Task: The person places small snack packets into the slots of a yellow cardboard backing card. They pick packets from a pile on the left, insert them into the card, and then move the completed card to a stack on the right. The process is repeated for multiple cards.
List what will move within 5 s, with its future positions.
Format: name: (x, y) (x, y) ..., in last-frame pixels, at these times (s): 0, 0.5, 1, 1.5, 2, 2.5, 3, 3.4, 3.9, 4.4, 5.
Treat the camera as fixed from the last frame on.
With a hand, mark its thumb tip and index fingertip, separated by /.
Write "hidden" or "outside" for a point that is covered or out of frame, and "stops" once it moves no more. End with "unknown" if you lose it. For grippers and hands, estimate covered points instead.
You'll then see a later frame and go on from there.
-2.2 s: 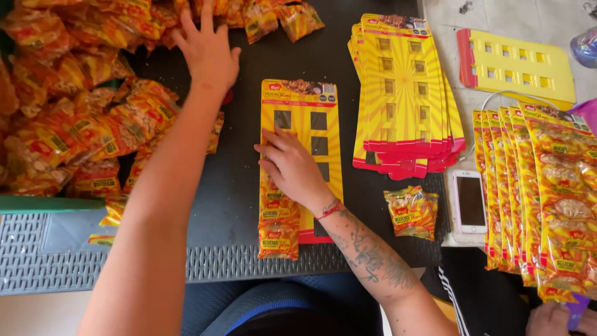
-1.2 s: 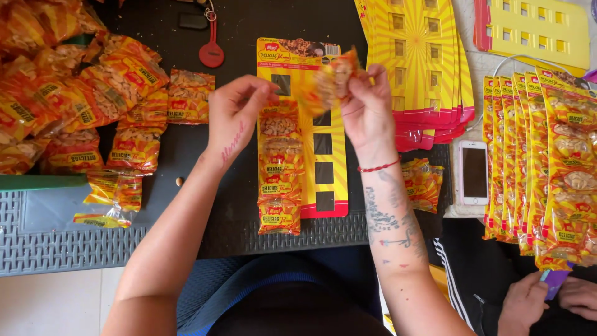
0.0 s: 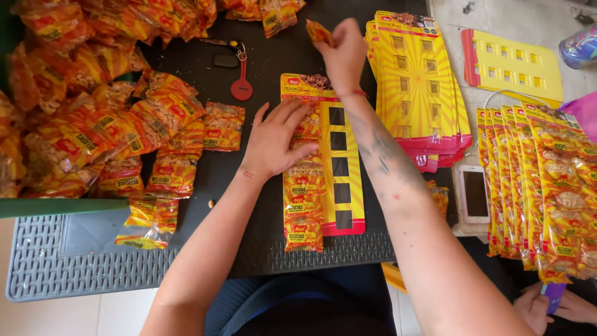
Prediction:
orange peanut snack packet: (320, 34) (353, 157) (351, 254) (351, 230) stops
orange peanut snack packet: hidden hidden hidden hidden hidden (373, 145) (361, 179) (366, 200) (390, 209) (384, 238) (341, 199)
left hand: (317, 143)/(308, 104) (326, 147)/(326, 145) (346, 233)/(342, 231) (333, 198)/(333, 198) (293, 57)/(278, 33) (350, 135)/(333, 112) (335, 164)/(322, 152) (357, 187)/(356, 170) (375, 224)/(360, 194) (372, 253)/(365, 222) (325, 176)/(326, 170)
right hand: (321, 41)/(332, 44) (396, 165)/(407, 159) (357, 232)/(363, 222) (354, 206)/(358, 199) (578, 254)/(540, 198) (388, 185)/(397, 164) (371, 208)/(375, 215) (355, 217)/(354, 195) (390, 214)/(387, 200) (377, 227)/(376, 228) (353, 181)/(361, 178)

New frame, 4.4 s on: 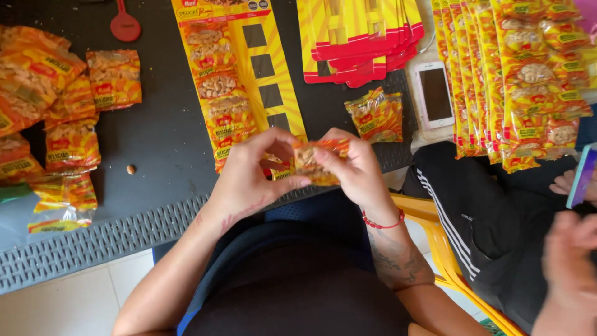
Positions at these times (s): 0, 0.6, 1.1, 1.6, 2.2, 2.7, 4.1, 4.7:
orange peanut snack packet: (319, 161) (283, 131) (274, 121) (277, 130) stops
orange peanut snack packet: hidden hidden hidden hidden (245, 41) (337, 38) (268, 103) (268, 103)
left hand: (309, 179)/(296, 148) (264, 111)/(260, 103) outside outside (244, 37)/(224, 12) (190, 29)/(224, 33) unknown
right hand: (309, 151)/(311, 152) (290, 109)/(296, 102) (270, 137)/(268, 124) (262, 42)/(264, 45) (256, 68)/(261, 50) (351, 32)/(321, 28) (247, 99)/(255, 88) (276, 39)/(278, 46)

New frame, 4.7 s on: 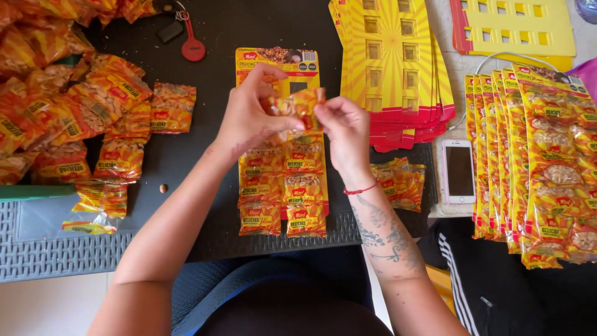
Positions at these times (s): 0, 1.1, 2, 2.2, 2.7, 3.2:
left hand: (303, 129)/(282, 81) (277, 99)/(281, 85) (156, 9)/outside outside (296, 139)/(293, 142) (285, 136)/(277, 112)
right hand: (318, 104)/(318, 109) (320, 106)/(315, 91) (296, 116)/(293, 107) (301, 112)/(294, 108) (325, 96)/(324, 98) (325, 105)/(335, 100)

